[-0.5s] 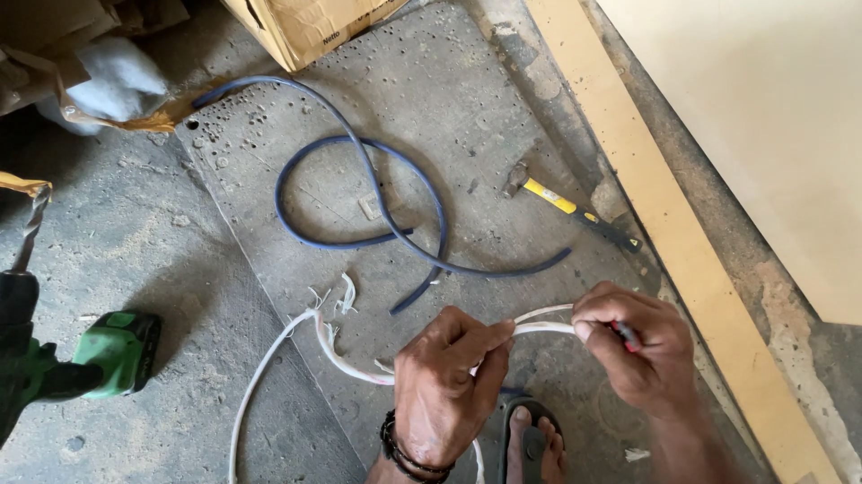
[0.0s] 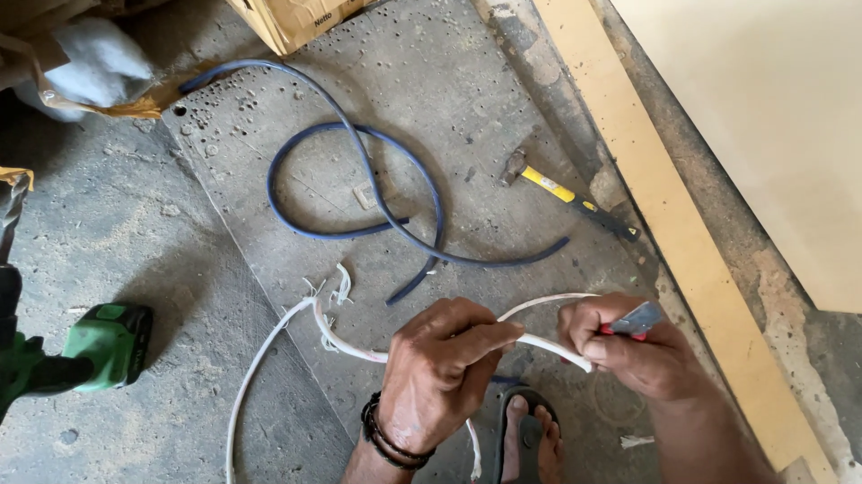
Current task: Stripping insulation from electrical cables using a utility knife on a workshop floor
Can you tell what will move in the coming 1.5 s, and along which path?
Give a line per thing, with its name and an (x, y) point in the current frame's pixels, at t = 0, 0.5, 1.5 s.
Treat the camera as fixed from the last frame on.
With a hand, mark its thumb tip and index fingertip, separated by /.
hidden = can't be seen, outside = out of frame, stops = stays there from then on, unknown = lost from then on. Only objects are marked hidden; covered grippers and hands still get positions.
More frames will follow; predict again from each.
white electrical cable: (356, 352) (367, 352) (384, 351)
red utility knife: (630, 324) (608, 312) (590, 310)
left hand: (501, 348)/(517, 335) (532, 361)/(537, 345) (515, 339)/(524, 339)
right hand: (591, 348)/(584, 358) (586, 323)/(565, 333) (553, 326)/(546, 319)

